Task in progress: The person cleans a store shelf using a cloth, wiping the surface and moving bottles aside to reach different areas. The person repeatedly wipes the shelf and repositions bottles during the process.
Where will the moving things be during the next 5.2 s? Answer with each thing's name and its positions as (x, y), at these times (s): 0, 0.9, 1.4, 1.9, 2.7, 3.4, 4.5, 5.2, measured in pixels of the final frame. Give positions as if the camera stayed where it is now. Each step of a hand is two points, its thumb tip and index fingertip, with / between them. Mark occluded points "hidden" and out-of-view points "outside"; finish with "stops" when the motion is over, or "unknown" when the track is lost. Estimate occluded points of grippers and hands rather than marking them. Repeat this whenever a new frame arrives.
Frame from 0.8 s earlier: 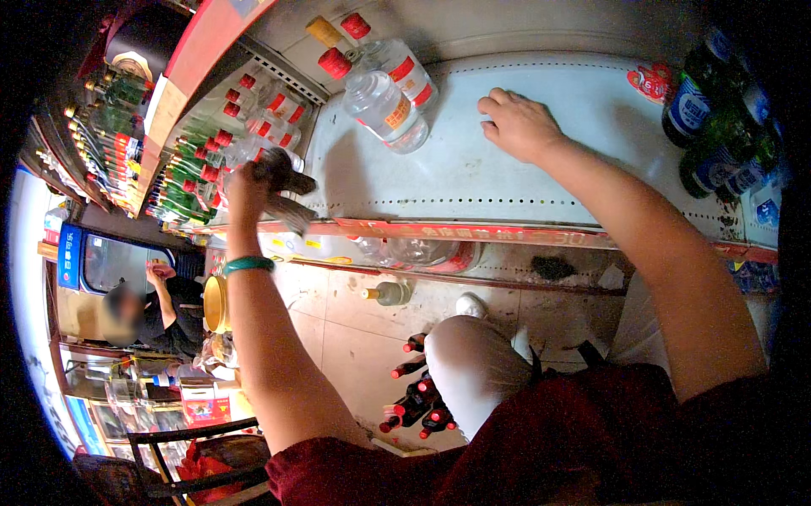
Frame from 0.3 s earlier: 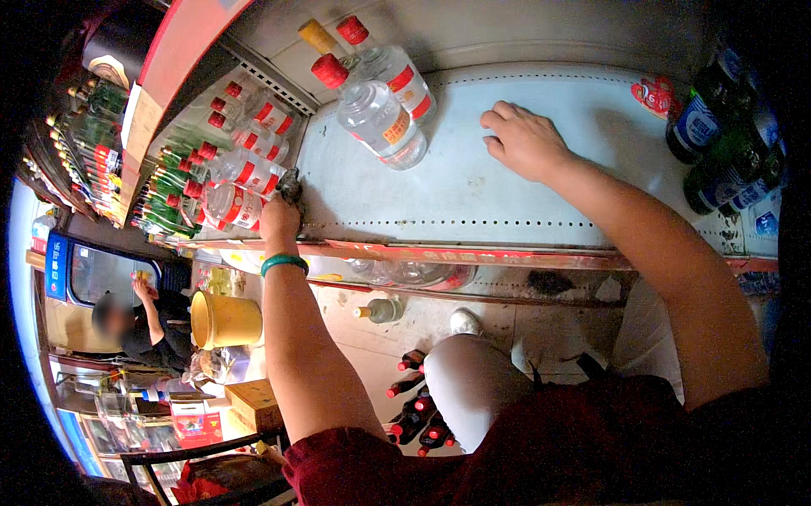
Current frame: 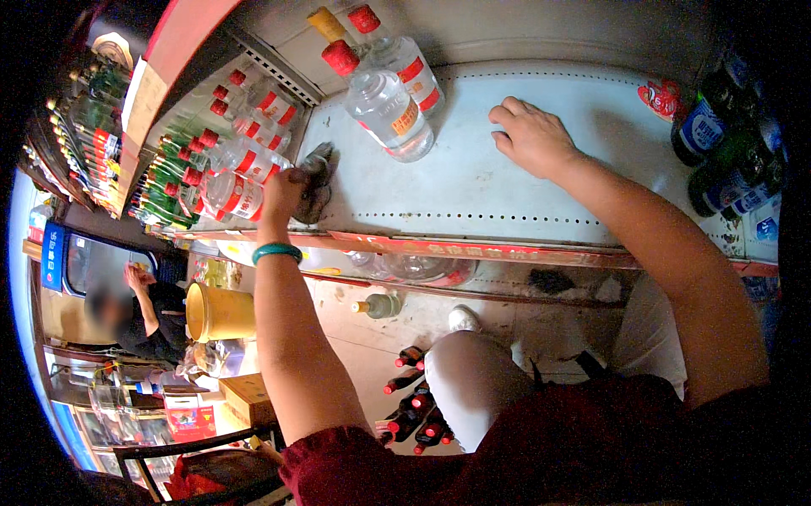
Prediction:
gray-brown cleaning cloth: (314, 181) (296, 129) (334, 117) (344, 174) (237, 275) (332, 201) (304, 199) (235, 260)
left hand: (296, 174)/(294, 170) (286, 117)/(277, 112) (344, 123)/(343, 116) (334, 198)/(333, 187) (240, 272)/(236, 266) (312, 209)/(322, 212) (284, 208)/(289, 206) (230, 238)/(227, 237)

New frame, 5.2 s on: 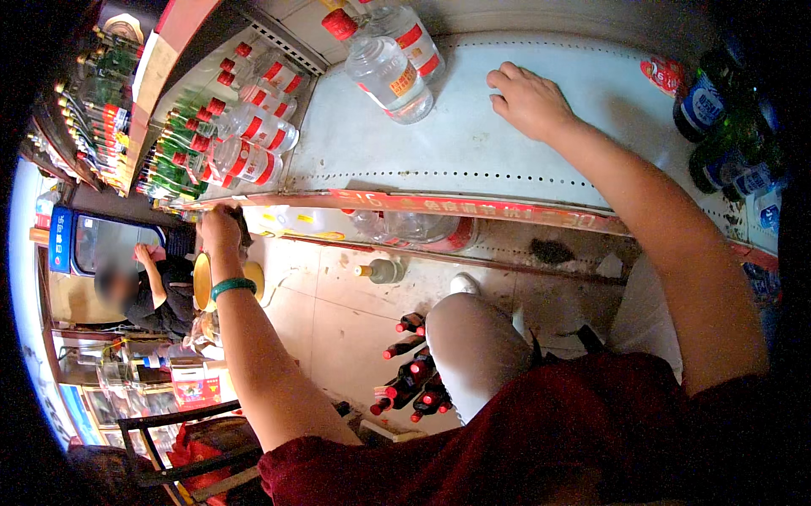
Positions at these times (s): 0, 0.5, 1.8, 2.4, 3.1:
gray-brown cleaning cloth: (238, 228) (326, 156) (287, 185) (296, 274) (395, 297)
left hand: (234, 206)/(231, 206) (327, 156)/(324, 145) (269, 178)/(266, 180) (261, 278)/(265, 265) (352, 304)/(368, 270)
right hand: (501, 97)/(501, 84) (501, 98)/(501, 85) (499, 99)/(501, 86) (491, 86)/(492, 77) (460, 316)/(453, 284)

